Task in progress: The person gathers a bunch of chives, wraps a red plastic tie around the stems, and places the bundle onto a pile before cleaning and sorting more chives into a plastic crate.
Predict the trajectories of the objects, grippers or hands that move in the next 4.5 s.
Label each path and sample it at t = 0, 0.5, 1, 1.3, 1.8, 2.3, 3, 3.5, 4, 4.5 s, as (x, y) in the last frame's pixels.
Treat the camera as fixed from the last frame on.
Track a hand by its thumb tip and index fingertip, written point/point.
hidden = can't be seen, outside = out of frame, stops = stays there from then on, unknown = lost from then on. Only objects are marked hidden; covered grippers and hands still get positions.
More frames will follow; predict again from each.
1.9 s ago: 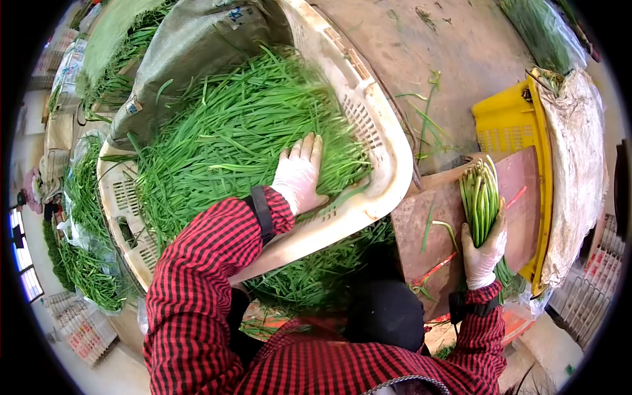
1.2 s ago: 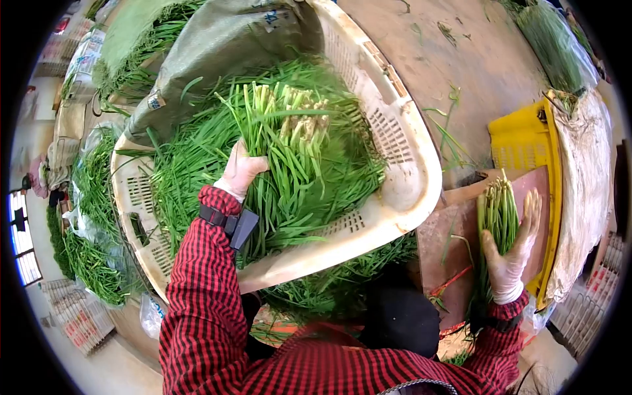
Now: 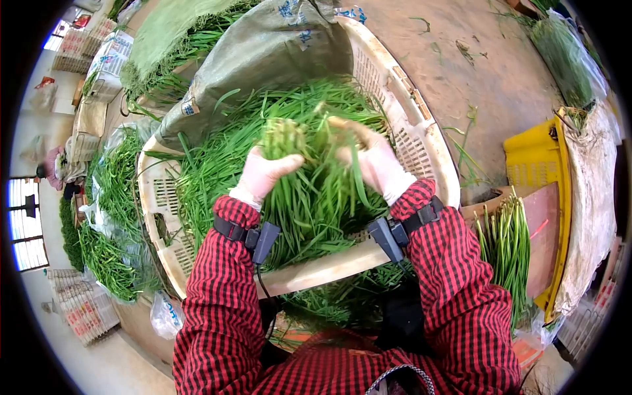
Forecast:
thick bunch of green chives: (294, 183) (283, 194) (218, 210) (186, 251) outside (383, 349) (315, 374) outside outside outside
left hand: (299, 157)/(295, 136) (289, 177)/(277, 150) (208, 205)/(221, 179) (119, 250)/(111, 222) outside/(130, 394) (316, 321)/(362, 311) (323, 381)/(336, 380) outside outside outside
right hand: (335, 153)/(330, 127) (313, 107)/(328, 102) (202, 231)/(207, 169) (285, 188)/(313, 133) outside (338, 332)/(376, 278) (341, 394)/(346, 379) outside (360, 359)/(373, 332) outside

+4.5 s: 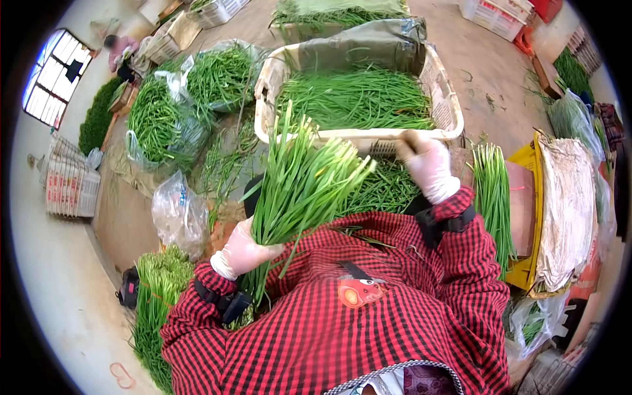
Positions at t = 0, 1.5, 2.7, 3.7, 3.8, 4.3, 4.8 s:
thick bunch of green chives: (291, 197) (288, 199) (320, 235) (297, 220) (298, 219) (289, 218) (292, 216)
left hand: (282, 248)/(286, 221) (283, 240)/(286, 218) (284, 275)/(302, 255) (266, 236)/(291, 206) (261, 232)/(286, 204) (262, 219)/(284, 200) (264, 216)/(287, 201)
right hand: (397, 146)/(399, 139) (346, 210)/(348, 192) (385, 220)/(384, 211) (376, 221)/(381, 209) (395, 206)/(399, 197) (347, 205)/(350, 188) (387, 191)/(391, 176)

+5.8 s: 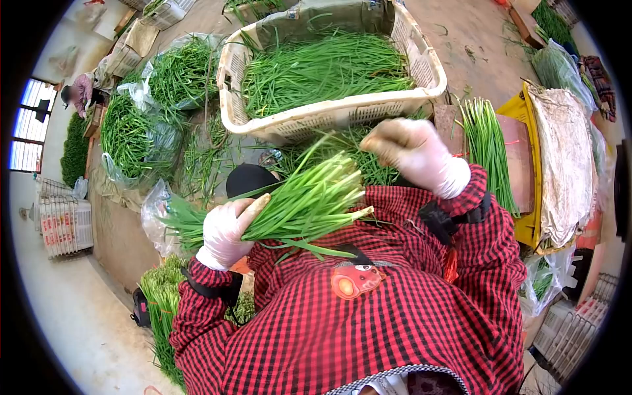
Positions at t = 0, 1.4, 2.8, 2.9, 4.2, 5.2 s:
thick bunch of green chives: (291, 207) (303, 205) (294, 181) (295, 181) (254, 171) (334, 169)
left hand: (251, 229)/(268, 195) (282, 231)/(288, 195) (288, 229)/(290, 202) (289, 232)/(292, 199) (228, 199)/(263, 203) (279, 119)/(305, 82)
right hand: (371, 148)/(368, 141) (346, 167)/(361, 155) (371, 157)/(372, 112) (342, 191)/(335, 168) (430, 125)/(436, 108) (340, 189)/(344, 119)

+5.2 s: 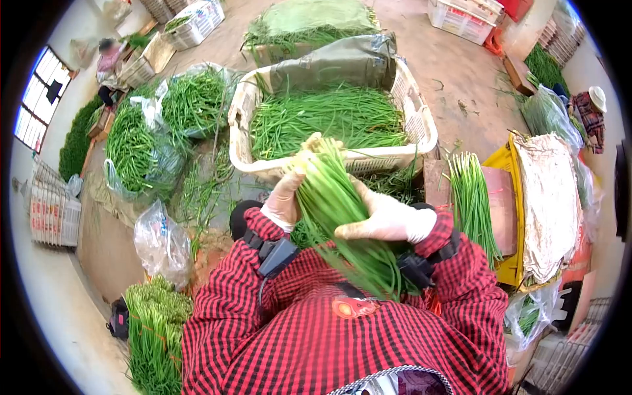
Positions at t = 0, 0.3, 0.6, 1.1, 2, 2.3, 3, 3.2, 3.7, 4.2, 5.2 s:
thick bunch of green chives: (338, 212) (330, 230) (334, 231) (336, 236) (338, 237) (340, 238) (351, 244) (330, 230) (282, 209) (284, 215) (446, 191)
left hand: (300, 167)/(319, 136) (301, 181)/(325, 150) (304, 192)/(333, 164) (309, 197)/(341, 165) (307, 199)/(332, 175) (308, 199)/(334, 175) (320, 189)/(334, 176) (279, 173)/(286, 158) (204, 182)/(199, 152) (228, 186)/(230, 141) (399, 201)/(407, 174)
right hand: (342, 229)/(348, 171) (340, 222)/(350, 184) (348, 174)/(344, 160) (374, 140)/(381, 114) (331, 189)/(328, 176) (331, 189)/(330, 179) (311, 210)/(304, 163) (333, 210)/(332, 172) (345, 181)/(342, 170) (307, 193)/(306, 186) (494, 154)/(477, 135)

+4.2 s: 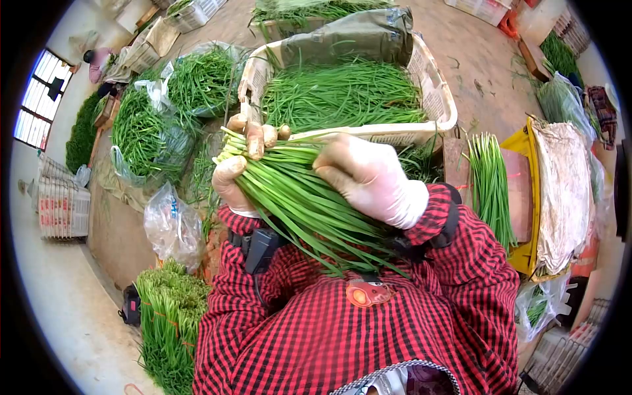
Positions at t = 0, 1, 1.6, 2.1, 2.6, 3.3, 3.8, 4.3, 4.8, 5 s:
thick bunch of green chives: (301, 197) (470, 174) (511, 200) (512, 205) (525, 202) (553, 219) (495, 184) (469, 120) stops
thick bunch of green chives: hidden hidden hidden hidden hidden hidden hidden hidden (321, 121) (306, 132)
left hand: (238, 166)/(239, 116) (423, 182)/(430, 153) (439, 163)/(437, 169) (460, 231)/(454, 228) (500, 208)/(498, 203) (395, 177)/(391, 170) (375, 124)/(376, 125) (373, 97)/(369, 97) (256, 121)/(253, 96) (251, 120)/(251, 98)
right hand: (326, 172)/(326, 165) (522, 138)/(503, 117) (556, 207)/(550, 190) (554, 201)/(550, 182) (550, 186)/(544, 167) (552, 192)/(554, 182) (498, 164)/(511, 154) (481, 124)/(487, 107) (322, 128)/(318, 120) (311, 141)/(307, 131)

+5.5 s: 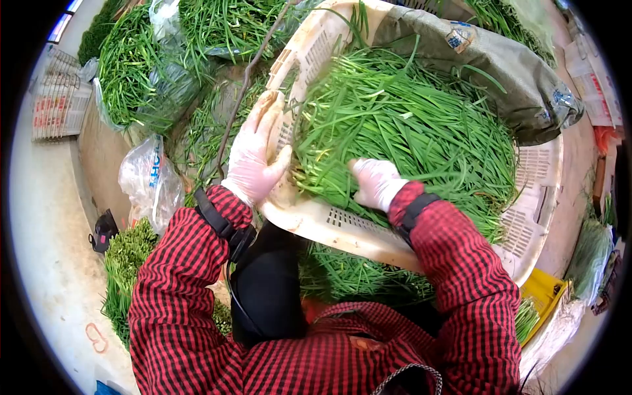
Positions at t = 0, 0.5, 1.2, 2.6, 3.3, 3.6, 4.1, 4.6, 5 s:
thick bunch of green chives: (355, 173) (404, 167) hidden (385, 391) outside outside outside outside outside
left hand: (284, 147)/(281, 103) (363, 204)/(355, 154) unknown
right hand: (360, 194)/(358, 170) (420, 191)/(415, 150) unknown

